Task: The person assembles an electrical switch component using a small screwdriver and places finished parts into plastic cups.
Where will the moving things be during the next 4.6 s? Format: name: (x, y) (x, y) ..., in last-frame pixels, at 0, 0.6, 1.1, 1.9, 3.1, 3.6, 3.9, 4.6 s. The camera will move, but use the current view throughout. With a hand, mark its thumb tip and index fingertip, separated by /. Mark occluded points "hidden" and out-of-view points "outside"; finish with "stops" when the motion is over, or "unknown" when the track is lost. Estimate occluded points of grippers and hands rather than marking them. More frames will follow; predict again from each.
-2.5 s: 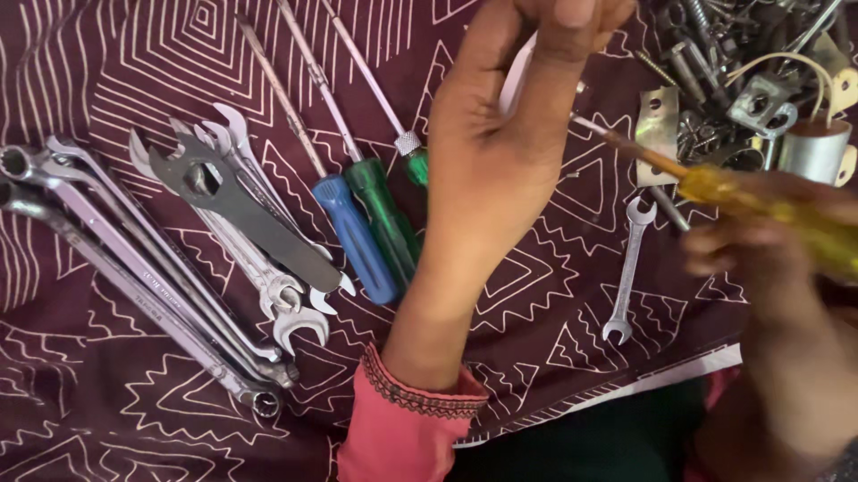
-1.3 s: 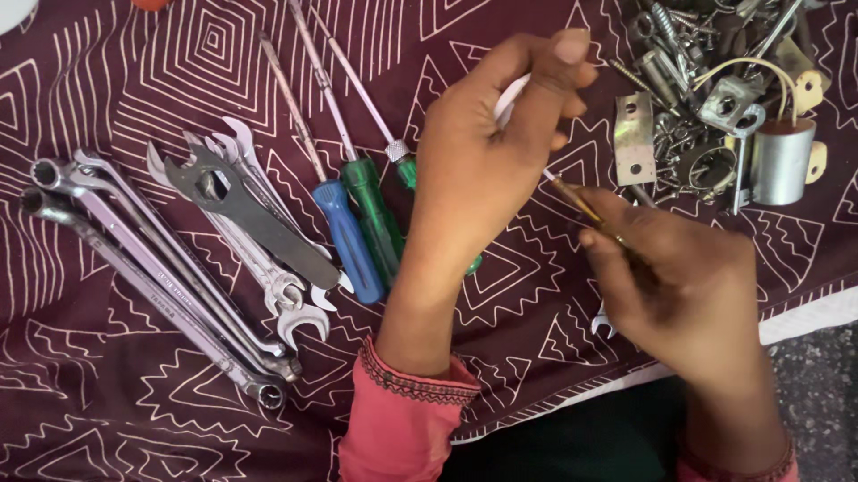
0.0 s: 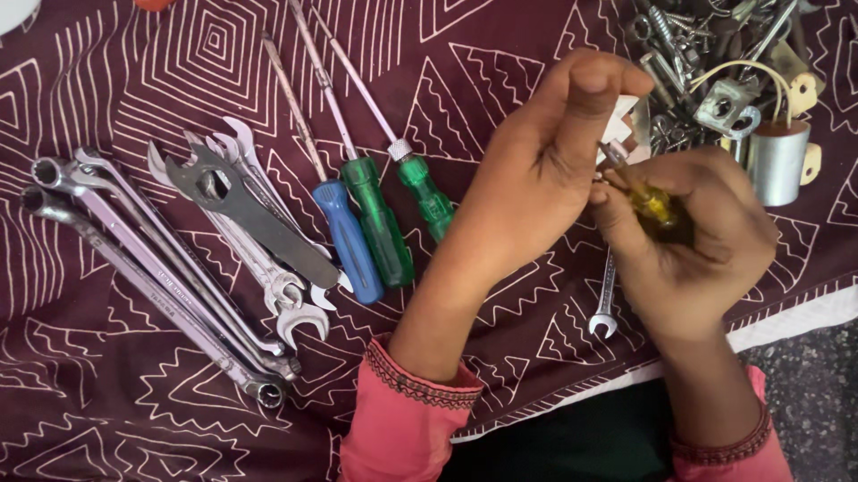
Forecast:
yellow-handled screwdriver: (646, 198) (657, 197) (648, 195) (626, 157) (796, 173) (763, 182) (742, 188) (714, 196)
white electrical switch: (615, 127) (609, 126) (597, 147) (513, 116) (570, 181) (570, 186) (565, 188) (558, 190)
left hand: (592, 92)/(637, 98) (577, 95)/(625, 85) (584, 84)/(619, 97) (528, 53)/(499, 56) (602, 160)/(636, 135) (583, 160)/(624, 142) (578, 163)/(613, 149) (585, 167)/(609, 149)
right hand: (596, 190)/(627, 185) (605, 185)/(640, 180) (604, 179)/(629, 168) (594, 156)/(625, 134) (819, 176)/outside (759, 185)/outside (738, 192)/outside (706, 197)/outside

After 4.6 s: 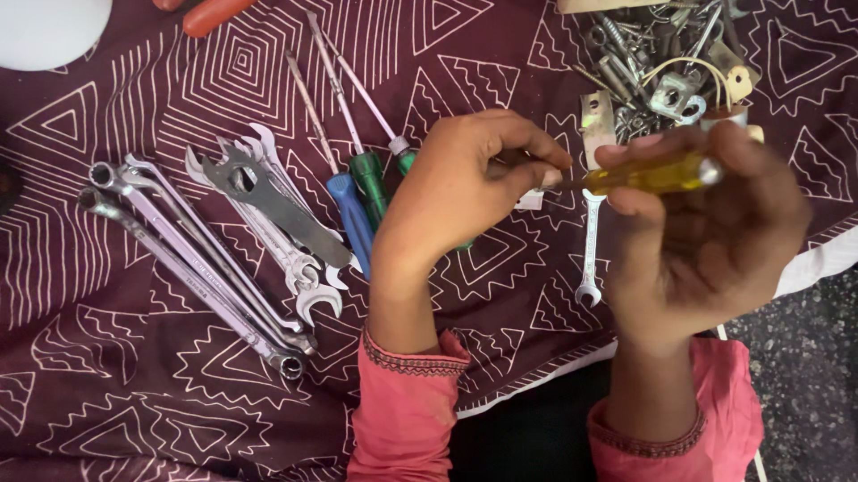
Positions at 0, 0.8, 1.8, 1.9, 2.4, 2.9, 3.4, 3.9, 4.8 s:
yellow-handled screwdriver: (637, 178) (636, 187) (652, 196) (629, 200) (630, 219) (591, 214) (609, 190) (633, 194) (652, 197)
white electrical switch: (528, 193) (518, 186) (525, 188) (524, 190) (537, 175) (530, 174) (545, 164) (560, 159) (567, 151)
left hand: (547, 172)/(564, 156) (566, 199)/(569, 175) (540, 203)/(575, 157) (539, 195)/(569, 157) (529, 201)/(571, 133) (528, 218)/(542, 121) (548, 202)/(543, 119) (566, 200)/(554, 108) (582, 195)/(564, 95)
right hand: (636, 182)/(731, 142) (644, 188)/(690, 152) (641, 191)/(723, 148) (653, 191)/(704, 139) (593, 199)/(600, 188) (555, 196)/(567, 187) (577, 166)/(601, 177) (603, 161)/(615, 177) (609, 167)/(621, 147)

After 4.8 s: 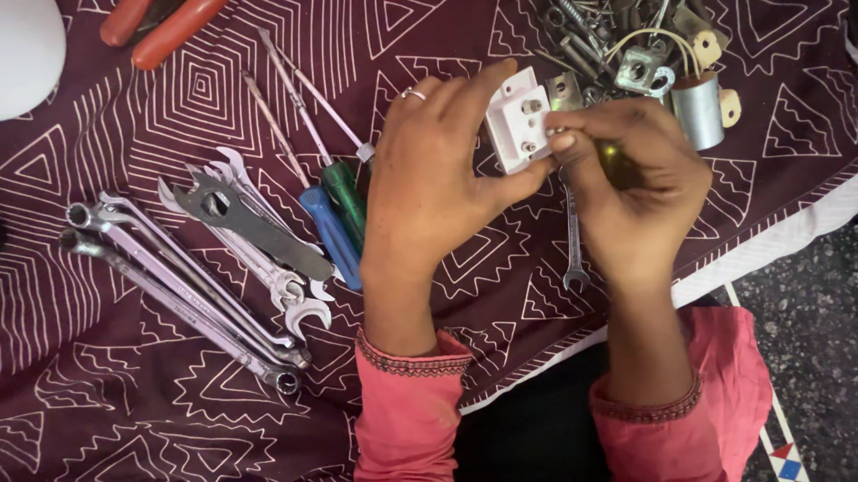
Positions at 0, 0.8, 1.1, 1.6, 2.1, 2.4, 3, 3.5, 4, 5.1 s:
yellow-handled screwdriver: (614, 161) (712, 130) (699, 132) (706, 128) (675, 141) (622, 143) (705, 128) (679, 129) (665, 123) (646, 137)
white electrical switch: (519, 122) (509, 111) (508, 115) (513, 116) (509, 112) (502, 116) (499, 108) (497, 110) (490, 109) (525, 103)
small metal screw: (552, 131) (543, 123) (542, 128) (546, 128) (546, 121) (534, 124) (530, 118) (528, 121) (519, 116) (559, 108)
left hand: (542, 167)/(507, 62) (525, 156)/(495, 56) (525, 159)/(493, 58) (528, 157)/(497, 58) (532, 153)/(491, 60) (518, 154)/(485, 64) (513, 147)/(482, 55) (514, 150)/(482, 51) (504, 153)/(479, 51) (543, 145)/(537, 45)
right hand: (567, 134)/(574, 111) (777, 148)/(807, 126) (775, 136)/(801, 117) (788, 134)/(799, 119) (746, 137)/(798, 115) (685, 138)/(734, 106) (718, 136)/(792, 101) (691, 130)/(758, 107) (656, 116)/(723, 105) (590, 117)/(596, 114)

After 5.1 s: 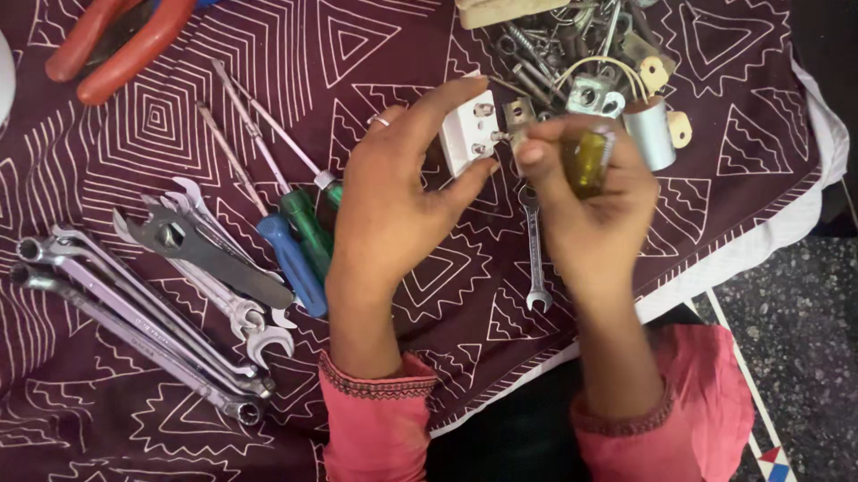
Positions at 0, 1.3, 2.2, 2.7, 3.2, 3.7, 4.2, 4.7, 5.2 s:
yellow-handled screwdriver: (587, 161) (536, 149) (549, 168) (540, 183) (522, 189) (515, 181) (508, 178) (529, 173) (525, 178)
white electrical switch: (471, 131) (443, 122) (459, 142) (458, 143) (457, 144) stops
small metal screw: (503, 135) (477, 136) (478, 159) (478, 159) (470, 163) hidden hidden hidden hidden
left hand: (492, 170)/(476, 78) (461, 169)/(454, 79) (466, 179)/(468, 90) (465, 178)/(466, 92) (461, 180)/(465, 96) (461, 180)/(464, 98) (459, 181)/(458, 96) stops
right hand: (534, 142)/(540, 139) (526, 152)/(523, 127) (495, 163)/(546, 104) (490, 161)/(556, 105) (486, 165)/(530, 99) (497, 166)/(488, 155) (485, 162)/(485, 158) (477, 155)/(488, 155) (488, 159)/(486, 154)

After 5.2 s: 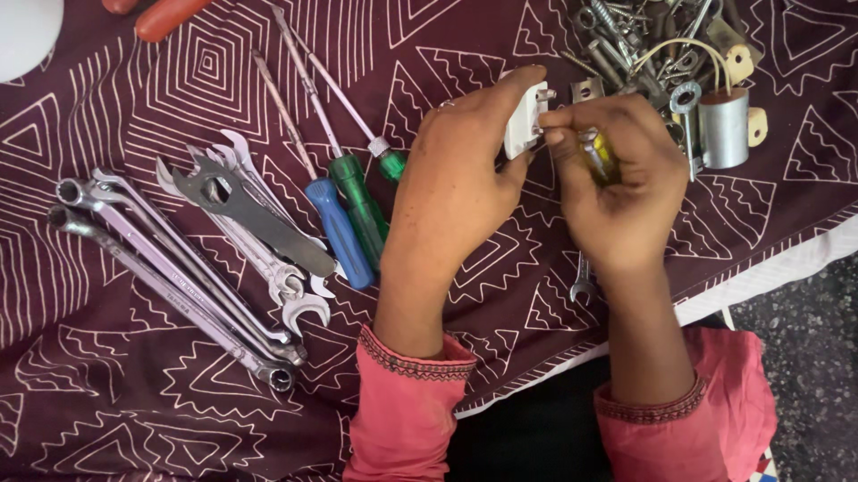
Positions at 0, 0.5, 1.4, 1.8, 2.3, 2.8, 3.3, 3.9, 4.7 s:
yellow-handled screwdriver: (599, 154) (576, 157) (600, 159) (603, 151) (546, 151) (592, 163) (586, 139) (605, 148) (602, 144)
left hand: (523, 149)/(538, 63) (518, 149)/(537, 61) (514, 151)/(546, 72) (518, 151)/(544, 70) (499, 151)/(530, 74) (509, 160)/(527, 74) (514, 165)/(530, 58) (520, 161)/(537, 70) (514, 157)/(545, 72)
right hand: (559, 130)/(560, 125) (555, 135)/(557, 134) (555, 137)/(568, 127) (557, 135)/(572, 130) (513, 137)/(547, 126) (545, 138)/(557, 121) (555, 128)/(568, 121) (565, 135)/(574, 121) (560, 125)/(581, 134)

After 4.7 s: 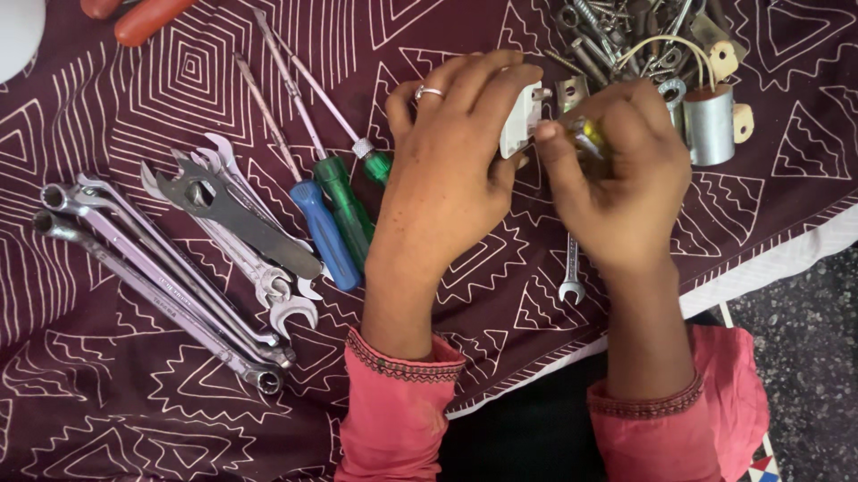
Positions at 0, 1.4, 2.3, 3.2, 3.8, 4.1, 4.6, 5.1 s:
yellow-handled screwdriver: (590, 141) (592, 145) (599, 144) (699, 150) stops
white electrical switch: (521, 116) (526, 118) (527, 112) (512, 50) (95, 124) (110, 151) (447, 53) (552, 102)
small plastic cup with parts: hidden hidden hidden outside outside (508, 50) (494, 65) (530, 62)
left hand: (505, 155)/(534, 69) (511, 160)/(537, 73) (512, 154)/(542, 65) (561, 109)/outside (66, 210)/(29, 103) (59, 250)/(70, 134) (490, 102)/outside (269, 118)/(4, 34)
right hand: (550, 122)/(571, 131) (552, 131)/(572, 137) (559, 124)/(574, 122) (759, 18)/outside (839, 65)/outside (517, 167)/(576, 126) (479, 173)/(520, 79) (445, 147)/(573, 99)

